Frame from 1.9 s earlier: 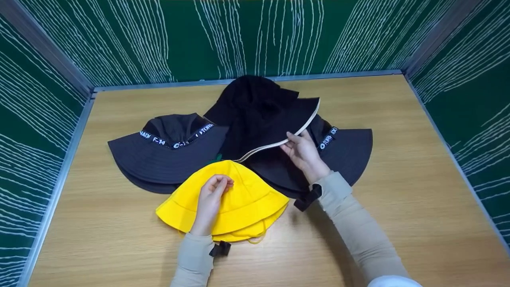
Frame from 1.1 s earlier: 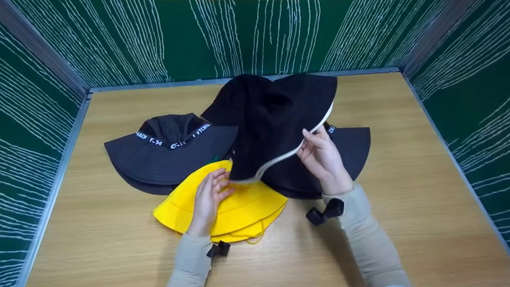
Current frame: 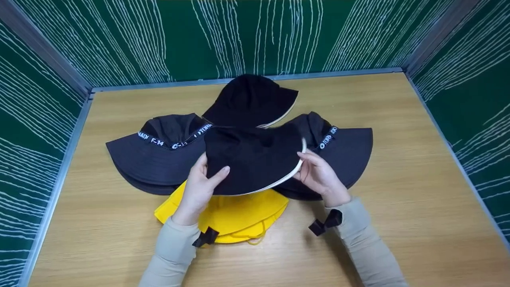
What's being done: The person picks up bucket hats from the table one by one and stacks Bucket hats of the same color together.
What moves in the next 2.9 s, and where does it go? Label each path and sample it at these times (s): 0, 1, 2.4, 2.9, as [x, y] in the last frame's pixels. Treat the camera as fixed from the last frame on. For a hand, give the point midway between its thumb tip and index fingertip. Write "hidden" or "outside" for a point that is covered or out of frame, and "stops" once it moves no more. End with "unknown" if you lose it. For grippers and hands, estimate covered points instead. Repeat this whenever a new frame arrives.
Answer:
black bucket hat with cream trim: [253, 158] [251, 175] [313, 164] [333, 168]
left hand: [235, 155] [235, 163] [287, 163] [302, 165]
right hand: [306, 151] [298, 152] [361, 146] [382, 150]

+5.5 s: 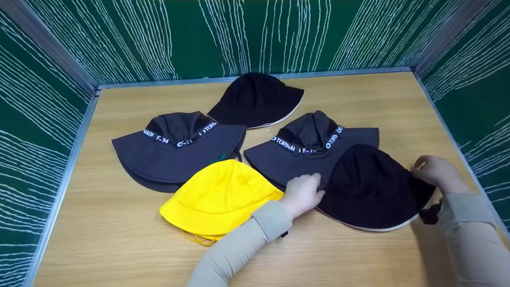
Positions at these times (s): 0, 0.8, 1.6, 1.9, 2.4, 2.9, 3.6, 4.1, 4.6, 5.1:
black bucket hat with cream trim: [373, 188] [385, 183] stops
left hand: [329, 188] [298, 175] [263, 169] [261, 169] [263, 170] stops

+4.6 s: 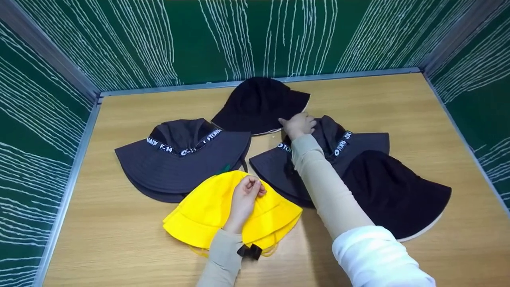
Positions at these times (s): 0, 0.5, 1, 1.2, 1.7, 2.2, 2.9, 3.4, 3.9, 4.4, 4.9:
black bucket hat with cream trim: [261, 105] [261, 105] [262, 103] [267, 100] [285, 90] [293, 111] [296, 133] [281, 148] [258, 172] [278, 198] [276, 194]
left hand: [272, 181] [272, 181] [271, 181] [272, 181] [272, 181] [265, 177] [251, 166] [253, 161] [254, 160] [272, 182] [263, 185]
right hand: [302, 116] [298, 119] [296, 109] [298, 105] [310, 90] [322, 108] [336, 125] [334, 136] [321, 145] [312, 149] [320, 167]

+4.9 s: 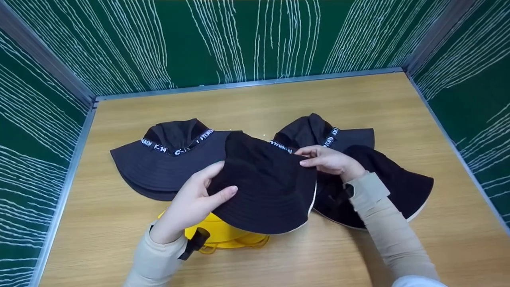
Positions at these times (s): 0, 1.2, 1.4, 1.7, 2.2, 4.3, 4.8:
black bucket hat with cream trim: [263, 183] [307, 171] [321, 171] [339, 174] [359, 176] [374, 188] [374, 188]
left hand: [249, 174] [271, 175] [284, 176] [300, 176] [318, 177] [338, 194] [335, 194]
right hand: [307, 160] [364, 151] [379, 151] [396, 155] [412, 161] unknown

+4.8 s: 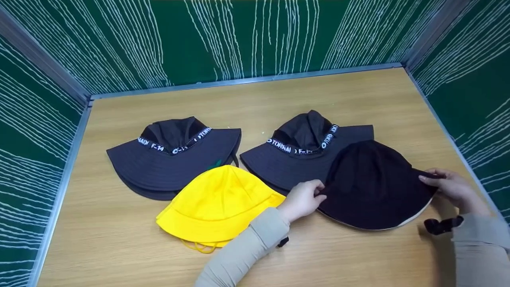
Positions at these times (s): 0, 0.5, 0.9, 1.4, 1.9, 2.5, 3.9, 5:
left hand: [335, 191] [331, 196] [328, 198] [328, 195] [320, 188] [294, 180] [191, 178] [138, 178]

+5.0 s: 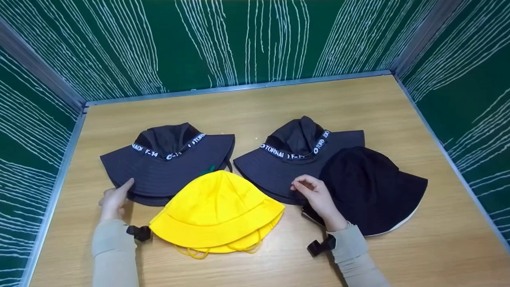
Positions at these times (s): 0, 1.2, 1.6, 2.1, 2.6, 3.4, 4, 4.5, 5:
gray bucket hat with lettered band: [167, 162] [168, 161] [167, 159] [168, 158] [158, 145] [162, 119] [204, 142] [226, 155] [233, 160]
left hand: [131, 183] [137, 185] [136, 180] [132, 171] [123, 150] [133, 130] [171, 149] [187, 159] [194, 163]
right hand: [303, 183] [302, 184] [301, 184] [301, 184] [301, 184] [301, 184] [306, 172] [317, 156] [308, 154]

